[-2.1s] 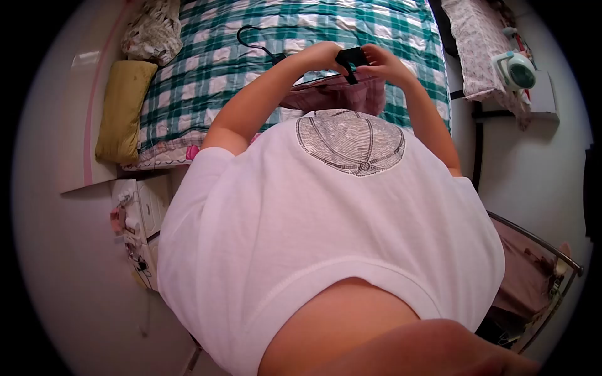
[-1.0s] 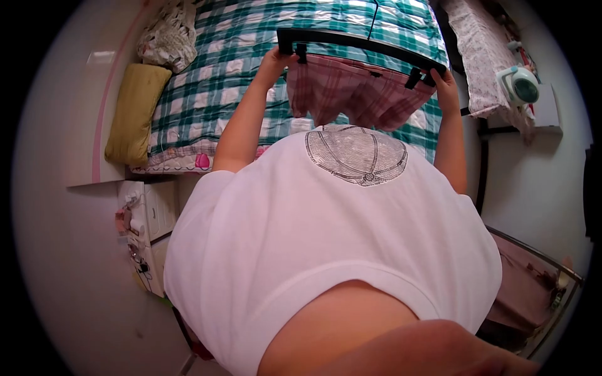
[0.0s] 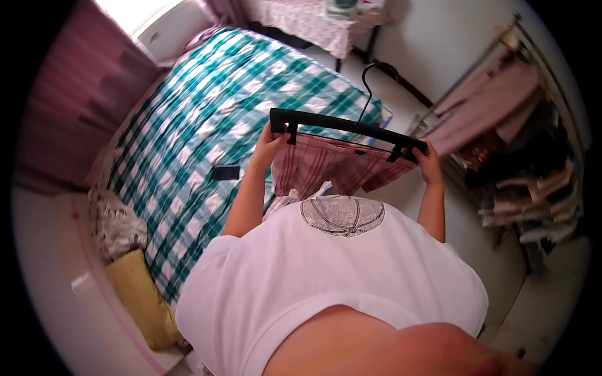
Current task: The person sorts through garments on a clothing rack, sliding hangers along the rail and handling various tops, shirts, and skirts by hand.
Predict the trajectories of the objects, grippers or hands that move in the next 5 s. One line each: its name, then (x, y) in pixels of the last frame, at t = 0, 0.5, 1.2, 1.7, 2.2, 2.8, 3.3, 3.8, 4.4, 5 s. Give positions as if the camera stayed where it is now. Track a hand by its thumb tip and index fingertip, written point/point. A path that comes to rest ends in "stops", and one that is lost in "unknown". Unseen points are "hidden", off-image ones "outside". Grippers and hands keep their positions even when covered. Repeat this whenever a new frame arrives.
pink plaid skirt on black clip hanger: (340, 158) (471, 249) (525, 242) (546, 244) (556, 245) (564, 234) (567, 212) (569, 206) stops
pale pink ruffled blouse on blue hanger: hidden hidden (558, 202) (558, 202) (567, 194) (562, 188) (571, 187) stops
left hand: (288, 135)/(283, 120) (459, 206)/(463, 204) (527, 225)/(527, 225) (539, 247)/(544, 246) (560, 215)/(563, 214) (564, 190)/(565, 187) (563, 196)/(566, 193) stops
right hand: (413, 147)/(414, 144) (496, 257)/(496, 254) (528, 237)/(525, 238) (545, 247)/(545, 246) (556, 254)/(555, 250) (566, 233)/(564, 230) (576, 198)/(574, 196) (578, 188)/(576, 189) (576, 182)/(574, 181) (577, 188)/(575, 184)

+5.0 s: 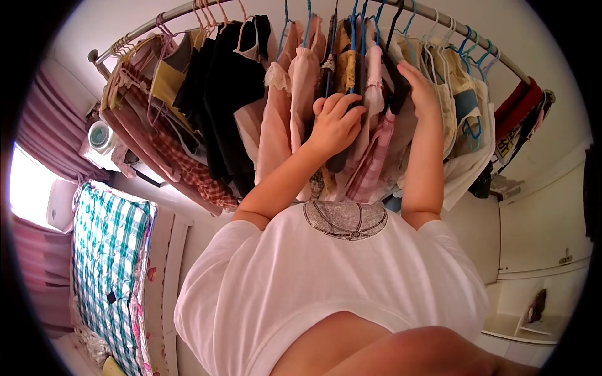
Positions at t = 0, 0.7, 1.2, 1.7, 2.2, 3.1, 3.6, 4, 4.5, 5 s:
pink plaid skirt on black clip hanger: (380, 139) (383, 140) (363, 151) (369, 149) (377, 76) (377, 76) (377, 76) (377, 76) (389, 90) (399, 101)
bunch of floral garments on blue hangers: (345, 75) (345, 75) (347, 73) (342, 71) (331, 79) (336, 103) (335, 158) (360, 184) (410, 228) (421, 242)
pale pink ruffled blouse on blue hanger: (373, 85) (373, 85) (361, 71) (358, 74) (359, 64) (359, 72) (359, 72) (359, 72) (382, 104) (433, 162)
left hand: (356, 116)/(363, 110) (346, 119)/(353, 108) (362, 120)/(364, 99) (353, 113)/(354, 92) (338, 104)/(326, 78) (313, 93)/(306, 70) (314, 98)/(313, 79) (326, 106)/(324, 85) (412, 136)/(431, 125) (391, 126)/(393, 120)
right hand: (399, 64)/(398, 61) (394, 89)/(397, 79) (370, 81)/(371, 70) (371, 82)/(388, 65) (342, 93)/(352, 78) (332, 45)/(329, 37) (344, 121)/(339, 101) (375, 164)/(369, 152) (430, 222)/(424, 209) (446, 235)/(440, 223)

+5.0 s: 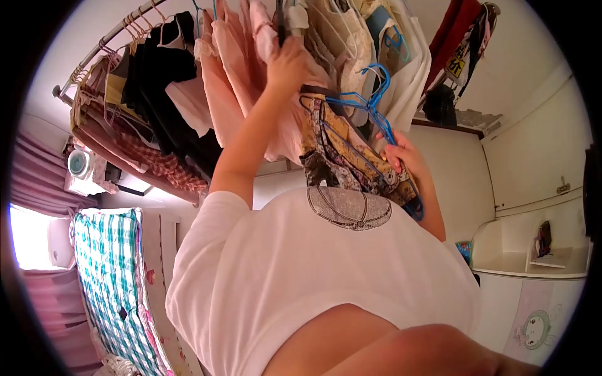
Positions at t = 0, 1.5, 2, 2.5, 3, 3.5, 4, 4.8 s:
pink plaid skirt on black clip hanger: (280, 30) (269, 58) stops
bunch of floral garments on blue hangers: (353, 155) (384, 154) (390, 140) (374, 129) (372, 133) (379, 139) (361, 117) (370, 80)
bunch of cream tops on white hangers: (346, 61) (333, 51) (329, 45) (312, 37) (303, 55) (297, 62) (296, 53) (323, 54)
left hand: (302, 61)/(302, 55) (346, 82)/(350, 73) (340, 76)/(331, 74) (312, 69)/(303, 66) (311, 93)/(312, 86) (308, 99)/(306, 94) (295, 101)/(291, 98) (325, 46)/(328, 37)
right hand: (387, 147)/(378, 137) (409, 156)/(401, 151) (404, 124)/(396, 123) (402, 108)/(395, 107) (391, 125)/(385, 122) (388, 126)/(382, 124) (375, 84)/(369, 84) (390, 38)/(384, 38)

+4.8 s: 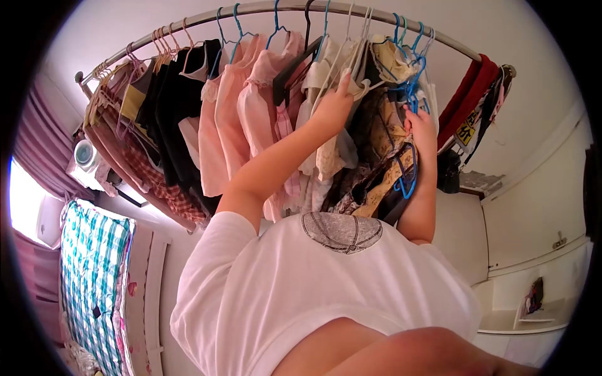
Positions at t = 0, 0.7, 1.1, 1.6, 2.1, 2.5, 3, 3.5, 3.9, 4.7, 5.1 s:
bunch of floral garments on blue hangers: (381, 150) (376, 157) (366, 159) (373, 160) (379, 163) (386, 167) (385, 165) (389, 167) (394, 178) (401, 194) (390, 157)
bunch of cream tops on white hangers: (339, 118) (330, 116) (330, 114) (332, 116) (337, 119) (341, 124) (333, 121) (326, 123) (328, 121) (358, 131) (358, 142)
left hand: (342, 109)/(347, 99) (338, 104)/(344, 93) (336, 105)/(344, 97) (339, 109)/(350, 101) (351, 109)/(353, 100) (348, 122)/(350, 116) (349, 113)/(352, 110) (328, 113)/(327, 113) (333, 113)/(331, 110) (368, 126)/(371, 118) (355, 103)/(355, 92)
right hand: (407, 109)/(401, 108) (388, 113)/(384, 110) (382, 138)/(382, 134) (401, 124)/(397, 114) (400, 150)/(395, 137) (411, 158)/(405, 145) (413, 149)/(407, 139) (420, 151)/(415, 144) (416, 167)/(412, 160) (426, 182)/(420, 174) (405, 112)/(401, 111)

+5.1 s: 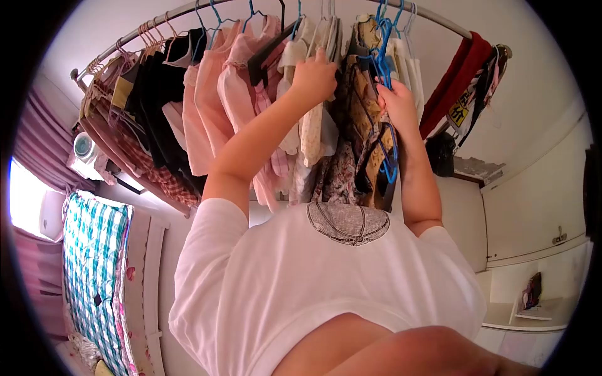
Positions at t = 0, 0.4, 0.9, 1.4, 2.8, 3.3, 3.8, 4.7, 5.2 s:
bunch of floral garments on blue hangers: (365, 132) (356, 100) (355, 89) (363, 86) (365, 73) stops
white blouse with black bows on blue hanger: (290, 68) (290, 68) (290, 68) (290, 68) (290, 68) (290, 68) (275, 79) (278, 100) (319, 161)
bunch of cream tops on white hangers: (317, 113) (308, 97) (303, 81) (303, 81) (303, 81) (305, 104) (333, 105) stops
pale pink ruffled blouse on blue hanger: (238, 92) (238, 92) (238, 92) (238, 92) (238, 92) (238, 92) (218, 70) (229, 68) (254, 96)
left hand: (329, 79)/(330, 68) (335, 65)/(341, 55) (341, 40)/(341, 26) (345, 48)/(348, 34) (363, 82)/(358, 55) (318, 90)/(321, 69) (256, 94)/(259, 79) (260, 84)/(259, 60) (280, 84)/(273, 59)
right hand: (378, 84)/(374, 84) (357, 29)/(355, 34) (349, 23)/(348, 31) (366, 29)/(357, 33) (381, 66)/(388, 50) (316, 79)/(312, 66) (276, 59)/(292, 40) (294, 76)/(290, 60) (373, 167)/(365, 154)

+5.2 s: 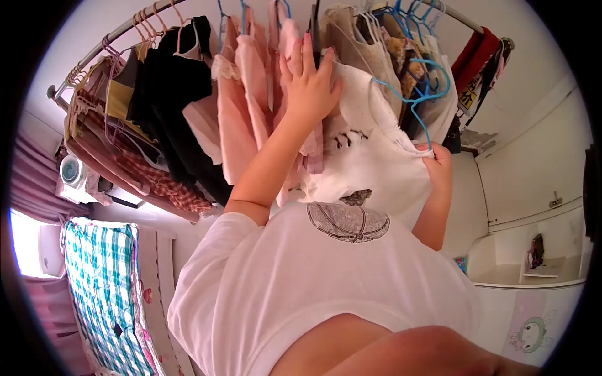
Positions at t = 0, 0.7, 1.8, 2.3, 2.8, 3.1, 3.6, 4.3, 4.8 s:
pink plaid skirt on black clip hanger: (315, 146) (341, 129) (319, 95) stops
white blouse with black bows on blue hanger: (372, 155) (391, 170) (423, 196) (433, 207) (456, 172) (451, 124) (443, 84) (442, 95) (440, 96)
left hand: (338, 78)/(332, 51) (375, 97)/(373, 74) (410, 153)/(410, 148) (438, 136)/(436, 132) (458, 112)/(466, 105) (452, 90)/(461, 76) (439, 91)/(443, 81) (443, 96)/(446, 88) (444, 97)/(446, 90)
right hand: (423, 158)/(416, 147) (409, 142)/(403, 128) (471, 191)/(468, 183) (465, 207)/(462, 195) (483, 148)/(482, 130) (470, 84)/(467, 68) (452, 40)/(445, 30) (448, 58)/(442, 48) (443, 56)/(438, 47)

